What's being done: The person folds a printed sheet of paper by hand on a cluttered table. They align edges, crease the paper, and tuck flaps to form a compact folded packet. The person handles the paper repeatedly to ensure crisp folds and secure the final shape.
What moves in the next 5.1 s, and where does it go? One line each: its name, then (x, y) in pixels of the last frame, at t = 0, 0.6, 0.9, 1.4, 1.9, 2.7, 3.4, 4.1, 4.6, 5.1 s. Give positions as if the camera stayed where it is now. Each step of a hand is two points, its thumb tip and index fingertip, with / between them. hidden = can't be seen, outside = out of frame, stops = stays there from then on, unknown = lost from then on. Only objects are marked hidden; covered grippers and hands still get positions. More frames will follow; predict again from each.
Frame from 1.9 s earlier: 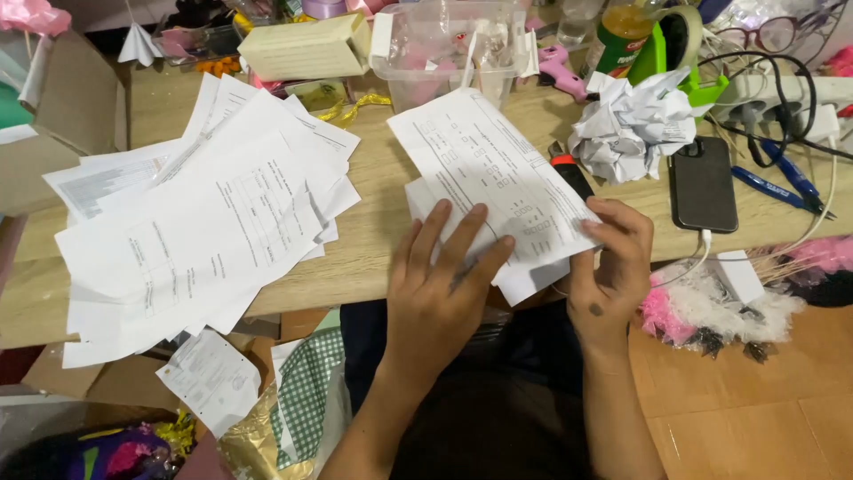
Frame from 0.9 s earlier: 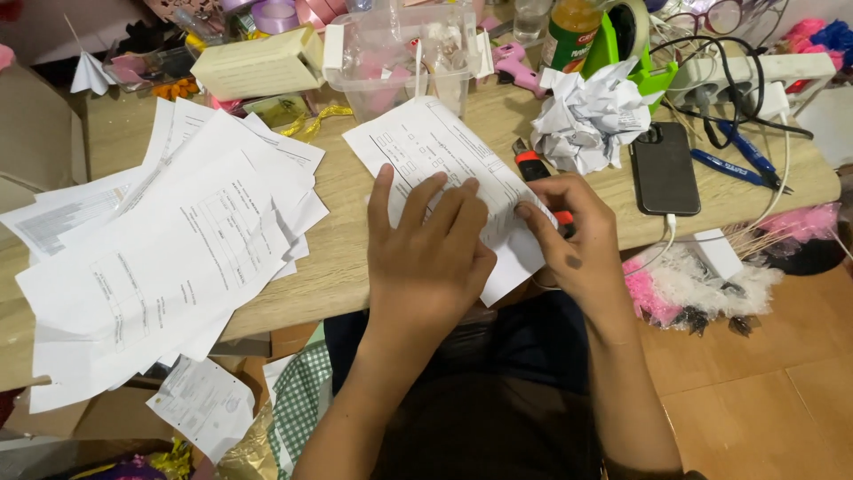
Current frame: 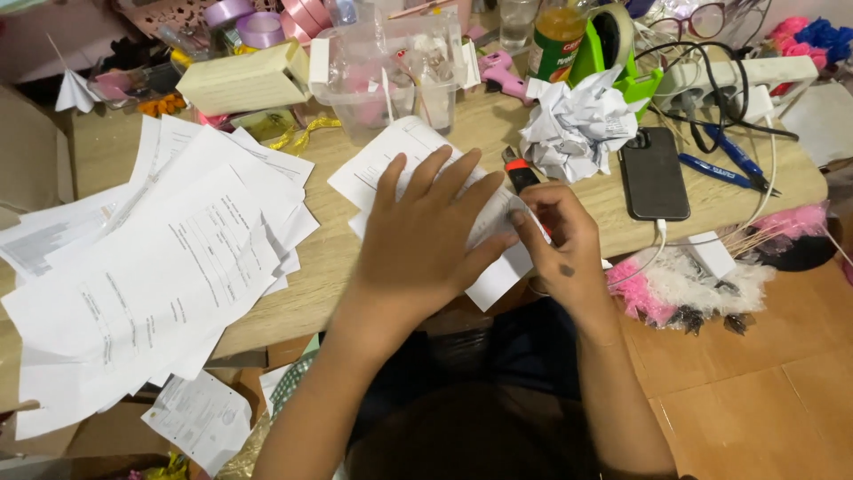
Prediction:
folded printed paper sheet: (433, 203) (413, 210) (406, 215) (445, 235) (437, 207) (412, 205) (387, 189) (388, 182) (390, 179) (391, 172)
left hand: (510, 238)/(496, 178) (373, 206)/(390, 169) (369, 218)/(384, 219) (352, 159)/(392, 180) (380, 125)/(376, 150) (348, 244)/(372, 246) (360, 244)/(369, 238) (365, 224)/(375, 229) (394, 229)/(387, 226) (391, 221)/(391, 215)
right hand: (517, 211)/(519, 206) (451, 291)/(468, 201) (445, 280)/(458, 211) (546, 229)/(523, 187) (397, 272)/(398, 233) (408, 262)/(418, 245) (412, 242)/(420, 231) (481, 245)/(487, 232) (651, 51)/(639, 69) (643, 95)/(633, 116)

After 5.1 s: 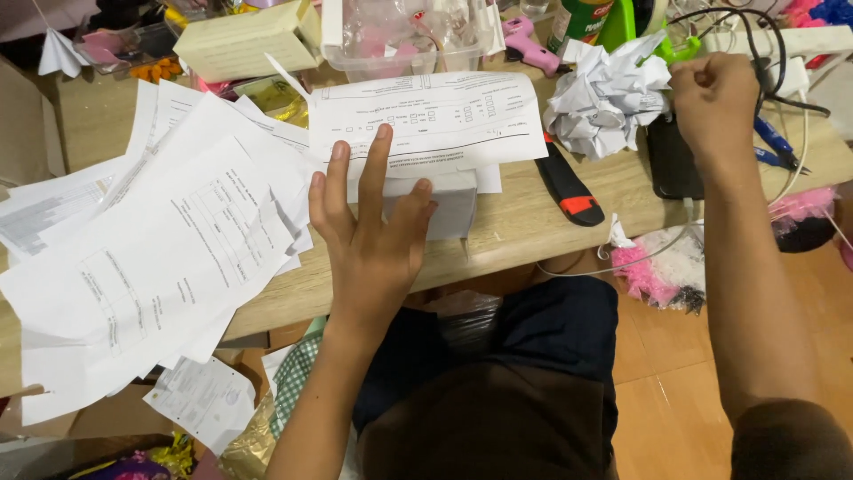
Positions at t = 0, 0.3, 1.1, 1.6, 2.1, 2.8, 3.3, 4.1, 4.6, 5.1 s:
folded printed paper sheet: (426, 140) (426, 135) (412, 146) (403, 150) (397, 157) (408, 151) (419, 146) (427, 138) (432, 142) (418, 141)
left hand: (424, 193)/(427, 186) (423, 194)/(426, 186) (420, 197)/(422, 188) (405, 188)/(422, 175) (406, 192)/(423, 188) (410, 202)/(431, 185) (442, 191)/(439, 184) (439, 188)/(444, 178) (443, 199)/(417, 143) (456, 256)/(459, 252)
right hand: (680, 64)/(668, 86) (707, 63)/(685, 85) (442, 194)/(533, 73) (466, 176)/(494, 90) (494, 179)/(503, 110) (496, 225)/(494, 210) (532, 229)/(527, 202) (692, 42)/(689, 58) (598, 148)/(591, 150) (458, 264)/(452, 264)

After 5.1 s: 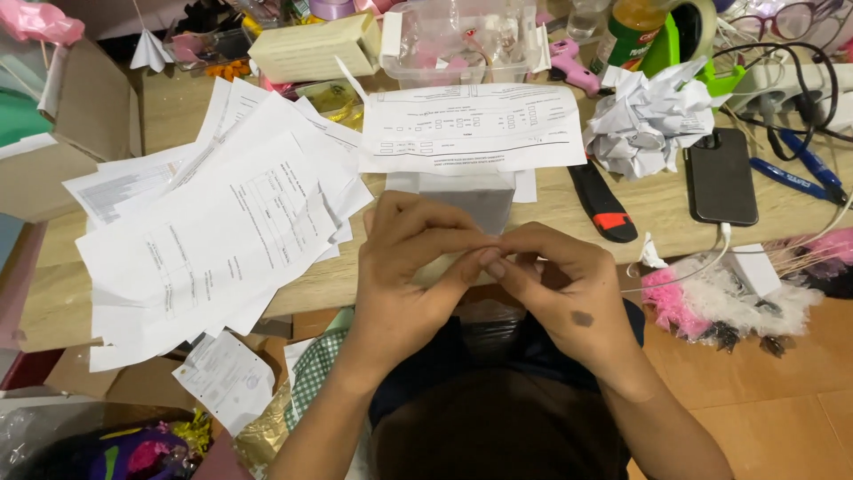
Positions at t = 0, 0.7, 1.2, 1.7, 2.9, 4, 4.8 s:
folded printed paper sheet: (469, 141) (466, 146) (467, 146) (478, 150) (490, 165) (497, 159) (487, 164)
left hand: (494, 248)/(497, 245) (413, 198)/(454, 183) (445, 166)/(445, 176) (434, 139)/(400, 121) (530, 189)/(546, 156) (554, 197)/(555, 181) (546, 196)/(556, 178)
right hand: (492, 259)/(487, 259) (457, 222)/(451, 194) (456, 220)/(435, 196) (441, 239)/(440, 224) (582, 245)/(552, 238) (574, 194)/(568, 197) (569, 231)/(579, 244)

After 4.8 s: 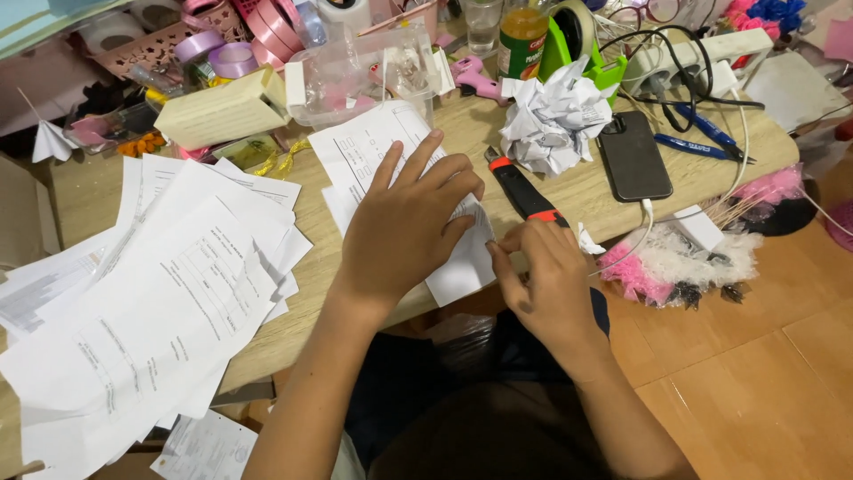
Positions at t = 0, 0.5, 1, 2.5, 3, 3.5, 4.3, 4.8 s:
folded printed paper sheet: (400, 197) (396, 193) (395, 191) (391, 188) (389, 175) (381, 191) stops
left hand: (465, 216)/(469, 197) (462, 214)/(472, 197) (446, 223)/(475, 183) (458, 236)/(471, 212) (393, 195)/(391, 194) (364, 248)/(370, 228) (373, 245)/(367, 226) (336, 280)/(342, 214)
right hand: (496, 243)/(507, 254) (462, 255)/(471, 261) (463, 256)/(493, 268) (472, 255)/(460, 237) (466, 281)/(486, 198) (470, 236)/(470, 213) (447, 254)/(469, 243) (387, 277)/(400, 240)

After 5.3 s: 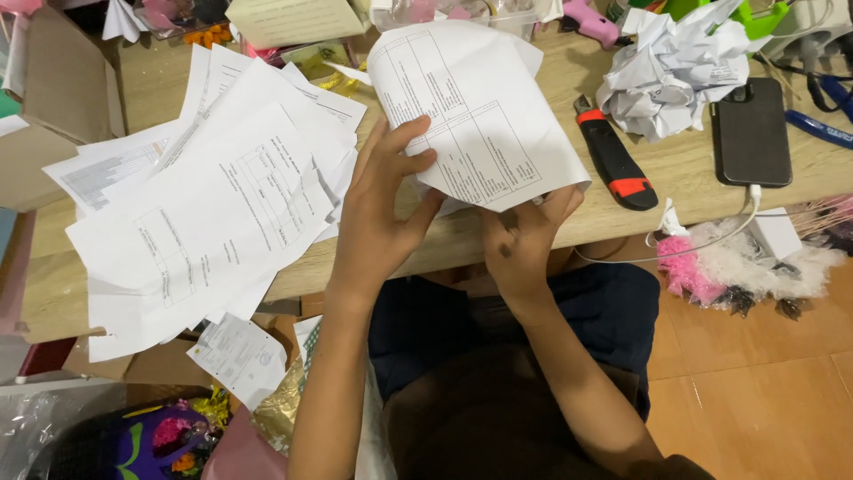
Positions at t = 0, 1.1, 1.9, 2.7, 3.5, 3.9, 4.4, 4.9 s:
folded printed paper sheet: (469, 120) (478, 109) (470, 102) (470, 111) stops
left hand: (443, 190)/(434, 161) (468, 165)/(432, 165) (470, 164)/(431, 159) (476, 173)/(438, 153) (475, 173)/(437, 154) (467, 168)/(432, 152) (468, 167)/(432, 122) (470, 173)/(435, 142)
right hand: (477, 185)/(486, 180) outside/(790, 5) (812, 30)/(812, 55) (488, 203)/(482, 191) (491, 191)/(527, 148) (487, 188)/(479, 160) (506, 187)/(532, 140) (535, 188)/(544, 181)

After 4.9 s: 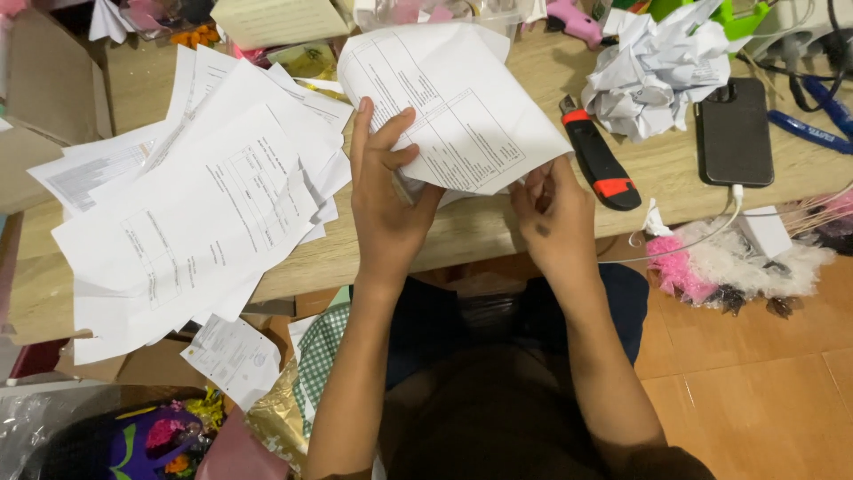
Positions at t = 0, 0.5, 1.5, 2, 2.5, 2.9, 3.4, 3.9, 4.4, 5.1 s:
left hand: (451, 173)/(415, 143) (456, 171)/(417, 155) (435, 166)/(418, 159) (437, 167)/(415, 158) (448, 163)/(416, 158) (454, 162)/(420, 155) (457, 162)/(418, 151) (454, 156)/(416, 152) (458, 166)/(422, 149) (464, 166)/(435, 155)
right hand: (518, 188)/(527, 181) (466, 164)/(463, 227) (437, 167)/(424, 188) (466, 171)/(454, 185) (463, 169)/(452, 191) (515, 137)/(539, 127) (541, 103)/(536, 104) (534, 104)/(538, 108) (532, 136)/(541, 152) (533, 139)/(540, 126)

